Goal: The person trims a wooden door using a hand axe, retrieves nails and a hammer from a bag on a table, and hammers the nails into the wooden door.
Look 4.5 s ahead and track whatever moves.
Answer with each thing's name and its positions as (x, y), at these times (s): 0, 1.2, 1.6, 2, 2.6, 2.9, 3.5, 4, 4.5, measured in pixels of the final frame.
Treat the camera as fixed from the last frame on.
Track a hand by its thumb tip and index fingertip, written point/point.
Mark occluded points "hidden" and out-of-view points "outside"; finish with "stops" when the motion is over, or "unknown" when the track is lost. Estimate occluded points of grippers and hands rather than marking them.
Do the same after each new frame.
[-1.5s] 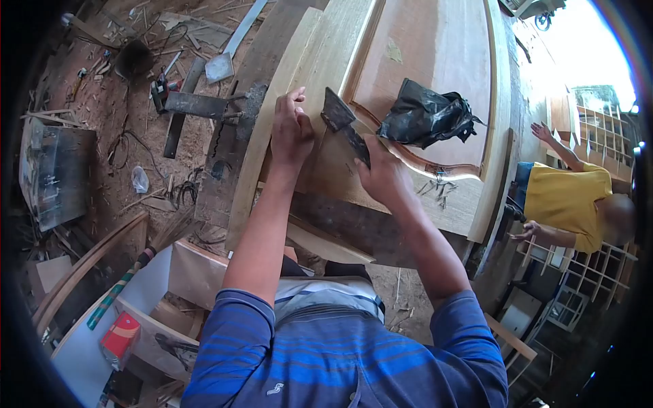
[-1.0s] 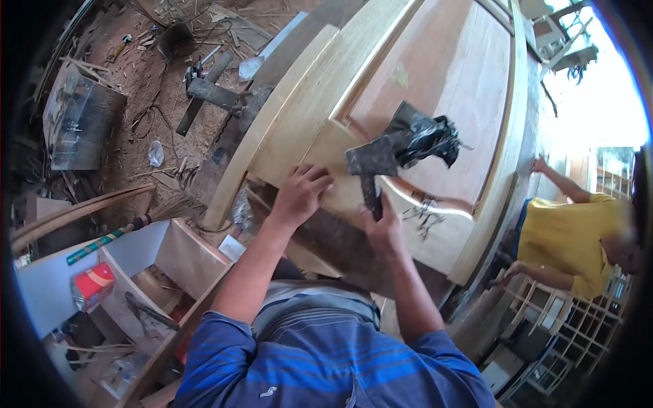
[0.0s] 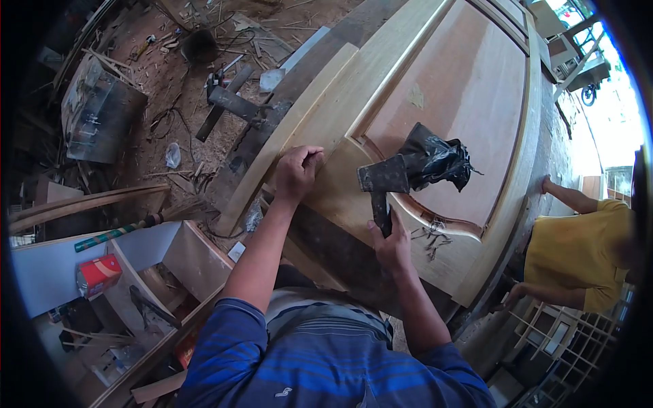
hand axe: (380, 191) (348, 169) (345, 158) (347, 164) (353, 173) (348, 168) (390, 259) (421, 263) (391, 235)
thin nail: (319, 155) hidden (319, 169) (319, 169) (319, 169) (319, 169) hidden hidden hidden
left hand: (320, 153)/(319, 151) (311, 160)/(307, 131) (295, 156)/(297, 130) (293, 158)/(296, 128) (293, 158)/(298, 128) (296, 156)/(297, 128) (385, 217)/(386, 210) (411, 229)/(409, 227) (305, 168)/(301, 162)
right hand: (371, 223)/(386, 206) (351, 197)/(359, 169) (355, 190)/(356, 160) (356, 193)/(360, 165) (355, 200)/(360, 173) (356, 201)/(359, 173) (384, 288)/(397, 268) (408, 291)/(422, 275) (388, 265)/(399, 246)

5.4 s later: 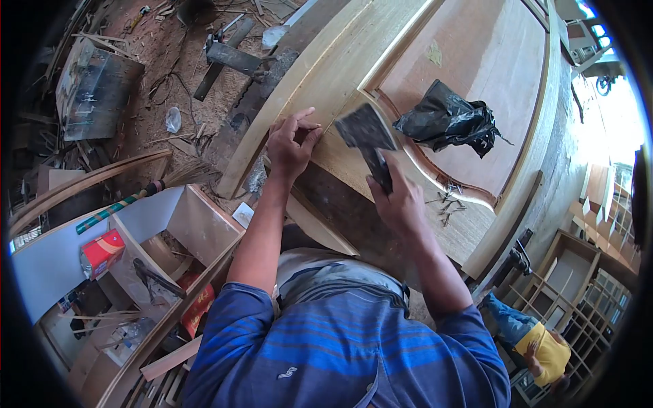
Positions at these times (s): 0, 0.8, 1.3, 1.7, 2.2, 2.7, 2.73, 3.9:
hand axe: (371, 149) (346, 133) (341, 136) (339, 136) (342, 131) (346, 140) (344, 141) (411, 199)
thin nail: (313, 130) (310, 129) (306, 125) (311, 148) (311, 148) (311, 148) (311, 148) hidden
left hand: (320, 131)/(312, 110) (318, 129)/(310, 110) (310, 132)/(303, 107) (280, 102)/(273, 84) (279, 101)/(276, 84) (279, 103)/(277, 88) (279, 104)/(277, 89) (384, 123)/(382, 117)
right hand: (371, 180)/(381, 152) (355, 166)/(360, 134) (353, 167)/(358, 139) (353, 167)/(356, 139) (360, 164)/(364, 136) (355, 171)/(360, 140) (356, 173)/(360, 143) (403, 230)/(417, 210)

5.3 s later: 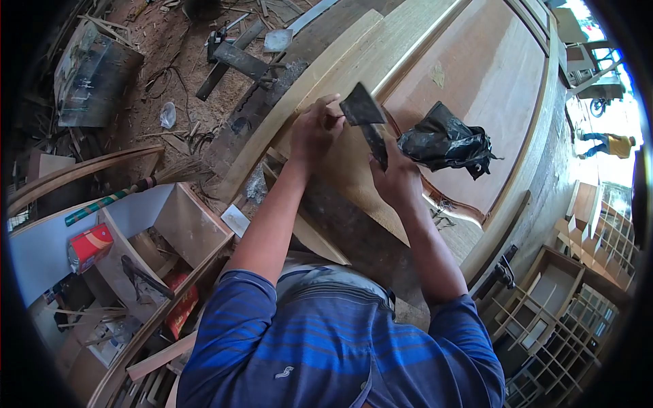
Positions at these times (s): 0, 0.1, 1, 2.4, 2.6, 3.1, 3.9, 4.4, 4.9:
hand axe: (368, 124) (366, 123) (384, 125) (369, 144) (388, 206) (413, 226) (402, 215) (359, 145) (363, 134)
thin nail: hidden hidden hidden (388, 148) (388, 148) (387, 149) (324, 135) (318, 137) (319, 138)
left hand: (340, 118)/(336, 97) (340, 118)/(336, 93) (321, 115)/(326, 89) (320, 111)/(321, 89) (345, 118)/(345, 105) (387, 152)/(391, 144) (328, 133)/(323, 126) (325, 135)/(317, 118) (326, 133)/(316, 117)
right hand: (371, 157)/(381, 131) (373, 157)/(381, 132) (378, 156)/(391, 130) (373, 180)/(384, 159) (383, 239)/(395, 220) (403, 255)/(416, 239) (395, 245)/(409, 228) (361, 174)/(374, 149) (373, 168)/(380, 145)

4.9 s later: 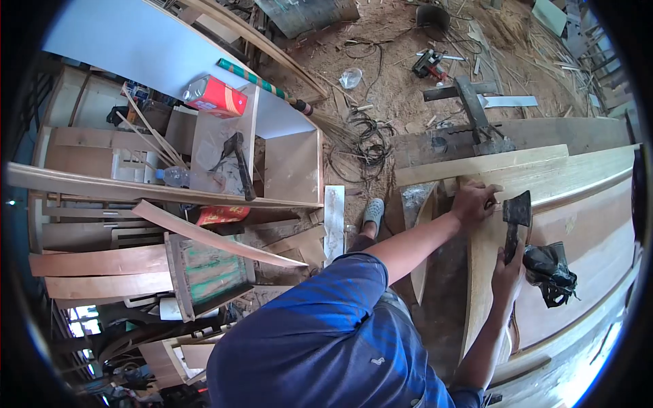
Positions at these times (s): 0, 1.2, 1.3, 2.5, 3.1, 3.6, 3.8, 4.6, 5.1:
hand axe: (514, 224) (521, 227) (521, 233) (473, 330) (467, 392) (473, 395) (472, 395) (486, 394) (499, 385)
thin nail: (495, 203) (505, 215) (505, 215) hidden hidden hidden hidden hidden hidden
left hand: (497, 203)/(501, 188) (492, 189)/(504, 176) (492, 191)/(503, 178) (492, 194)/(499, 185) (497, 328)/(502, 327) (498, 365)/(501, 361) (502, 367)/(504, 363) (502, 368)/(512, 365) (502, 368)/(514, 366)
right hand: (503, 251)/(517, 240) (507, 249)/(524, 240) (504, 249)/(522, 237) (444, 340)/(457, 333) (447, 393)/(455, 390) (454, 402)/(460, 395) (453, 402)/(459, 396) (468, 396)/(478, 397) (483, 390)/(493, 391)

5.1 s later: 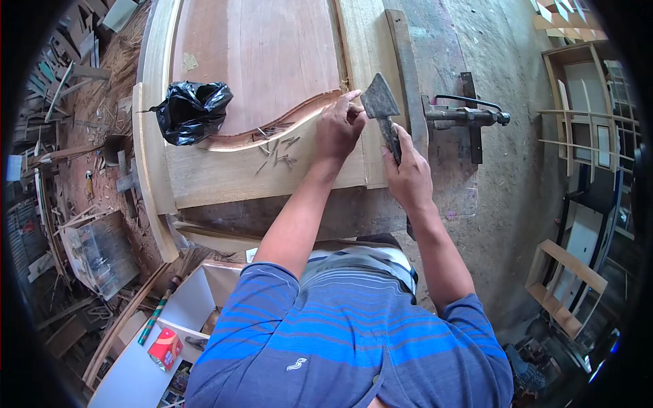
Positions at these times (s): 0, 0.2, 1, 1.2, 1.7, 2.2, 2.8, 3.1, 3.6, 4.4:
hand axe: (384, 116) (382, 120) (383, 121) (383, 118) (393, 125) (382, 128) (388, 128) (381, 130) (386, 171) (388, 171)
left hand: (362, 113)/(358, 92) (363, 114)/(356, 94) (342, 109)/(344, 91) (343, 107)/(344, 91) (342, 107)/(344, 91) (343, 106)/(345, 91) (343, 107)/(345, 92) (342, 106)/(345, 91) (292, 160)/(290, 142) (282, 157)/(275, 155)
right hand: (385, 149)/(397, 124) (382, 152)/(394, 126) (379, 152)/(392, 126) (380, 151)/(393, 124) (383, 152)/(402, 127) (380, 155)/(394, 130) (383, 156)/(398, 129) (382, 159)/(393, 133) (382, 199)/(396, 175) (382, 200)/(396, 177)

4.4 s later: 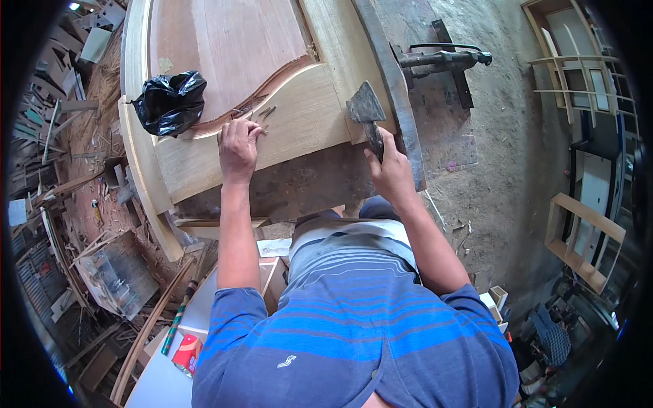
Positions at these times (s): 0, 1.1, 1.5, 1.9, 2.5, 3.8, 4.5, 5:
hand axe: (369, 121) (371, 123) (370, 124) (371, 109) (357, 98) (361, 100) (364, 100) (360, 107)
thin nail: (259, 130) (338, 94) (334, 91) (336, 91) (332, 92) (329, 96) (329, 96) hidden
left hand: (260, 127)/(253, 127) (337, 88)/(336, 80) (340, 92)/(338, 81) (340, 93)/(335, 77) (335, 95)/(332, 74) (313, 91)/(320, 65) (312, 90)/(319, 67) (274, 112)/(271, 103)
right hand: (369, 152)/(379, 126) (369, 152)/(379, 126) (367, 153)/(378, 127) (368, 137)/(380, 109) (365, 129)/(369, 97) (360, 130)/(371, 101) (366, 129)/(374, 100) (365, 138)/(372, 110)

